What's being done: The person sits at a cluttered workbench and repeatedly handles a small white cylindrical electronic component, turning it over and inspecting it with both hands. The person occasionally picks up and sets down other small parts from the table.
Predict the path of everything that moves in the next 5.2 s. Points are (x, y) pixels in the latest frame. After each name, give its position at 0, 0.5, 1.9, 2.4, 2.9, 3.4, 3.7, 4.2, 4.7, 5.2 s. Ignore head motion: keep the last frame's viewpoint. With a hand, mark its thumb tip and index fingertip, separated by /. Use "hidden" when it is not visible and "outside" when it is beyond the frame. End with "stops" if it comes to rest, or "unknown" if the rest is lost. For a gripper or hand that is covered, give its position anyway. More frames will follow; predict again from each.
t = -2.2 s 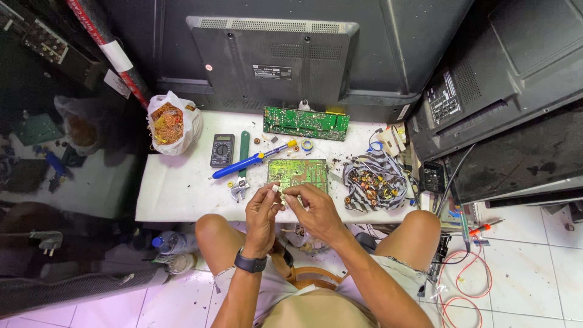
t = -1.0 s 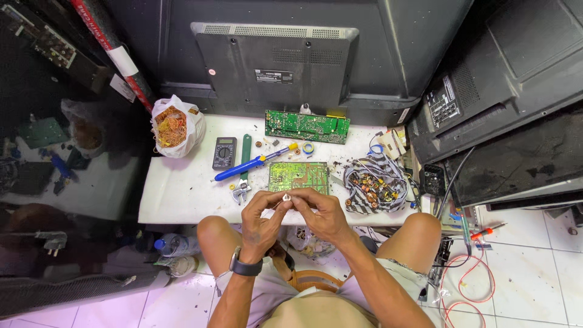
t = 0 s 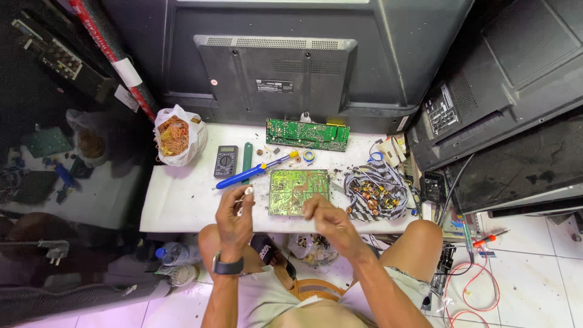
small white cylindrical component: (249, 190) (210, 190) (273, 204) (275, 204) (278, 203) (279, 206) (232, 191) (245, 194) (270, 206) (276, 205)
left hand: (249, 194)/(249, 186) (204, 196)/(211, 189) (274, 207)/(272, 197) (279, 208)/(275, 198) (279, 207)/(276, 197) (279, 209)/(280, 200) (231, 194)/(230, 187) (248, 198)/(241, 189) (274, 210)/(267, 199) (278, 209)/(271, 199)
right hand: (315, 220)/(315, 231) (408, 185)/(402, 197) (282, 210)/(276, 208) (284, 212)/(273, 201) (288, 206)/(283, 207) (292, 212)/(295, 219) (374, 199)/(371, 215) (387, 193)/(383, 200) (285, 209)/(281, 203) (283, 209)/(275, 208)

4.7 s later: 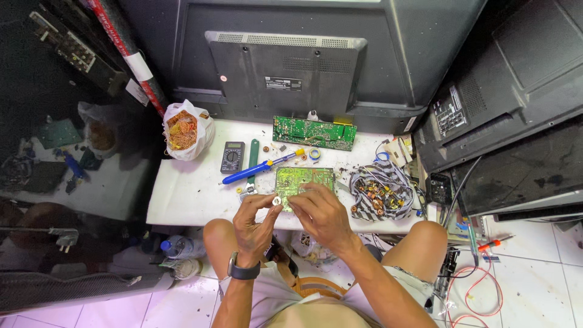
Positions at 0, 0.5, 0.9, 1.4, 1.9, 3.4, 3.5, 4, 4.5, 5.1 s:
small white cylindrical component: (277, 201) (283, 200) (286, 200) (285, 201) (251, 187) (278, 196) (282, 199) (285, 199) (269, 197) (273, 204)
left hand: (280, 205)/(274, 194) (284, 205)/(278, 195) (286, 205)/(282, 195) (288, 204)/(282, 195) (251, 191)/(252, 182) (280, 200)/(275, 190) (286, 210)/(279, 189) (285, 204)/(281, 195) (272, 201)/(267, 191) (275, 209)/(269, 197)
right hand: (292, 204)/(287, 199) (290, 205)/(282, 203) (295, 207)/(294, 190) (291, 204)/(289, 200) (385, 179)/(378, 201) (293, 224)/(292, 215) (280, 224)/(286, 208) (304, 202)/(293, 192) (300, 202)/(294, 191) (283, 202)/(283, 202)

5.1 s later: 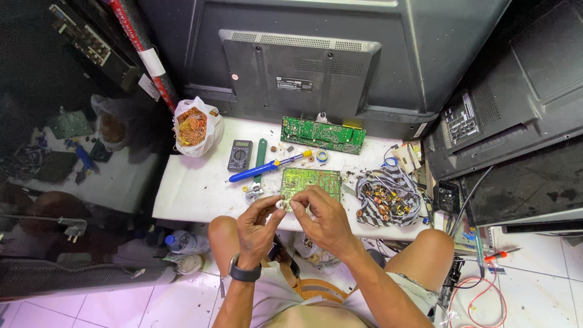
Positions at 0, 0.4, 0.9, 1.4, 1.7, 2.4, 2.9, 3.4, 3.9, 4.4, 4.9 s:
small white cylindrical component: (281, 204) (281, 209) (283, 209) (277, 207) (281, 209) (279, 209) (283, 210) (283, 211) (260, 211) (262, 211) (241, 204)
left hand: (284, 209)/(278, 197) (283, 215)/(276, 203) (288, 216)/(278, 204) (280, 212)/(271, 202) (285, 214)/(276, 203) (280, 214)/(272, 203) (288, 215)/(281, 204) (286, 216)/(279, 208) (260, 215)/(258, 209) (264, 214)/(258, 204) (246, 210)/(235, 200)
right hand: (292, 202)/(292, 203) (288, 207)/(285, 208) (291, 208)/(284, 205) (294, 209)/(289, 205) (288, 209)/(283, 205) (289, 216)/(289, 204) (293, 214)/(286, 209) (295, 214)/(290, 210) (275, 228)/(273, 207) (274, 222)/(275, 227) (303, 202)/(303, 203)

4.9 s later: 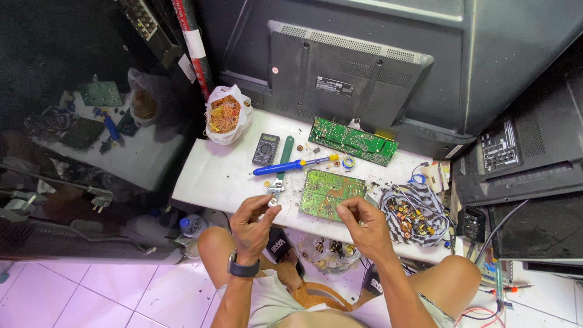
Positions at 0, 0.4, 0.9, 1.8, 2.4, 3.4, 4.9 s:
small white cylindrical component: (273, 201) (291, 207) (302, 210) (301, 206) (300, 204) (281, 189) (313, 214)
left hand: (277, 208)/(268, 197) (294, 213)/(283, 203) (305, 217)/(297, 209) (302, 213)/(296, 205) (300, 211)/(293, 199) (283, 194)/(275, 187) (314, 218)/(307, 213)
right hand: (337, 208)/(336, 209) (304, 217)/(302, 204) (308, 211)/(309, 212) (322, 216)/(317, 205) (316, 218)/(315, 197) (327, 223)/(328, 236) (322, 213)/(315, 209)

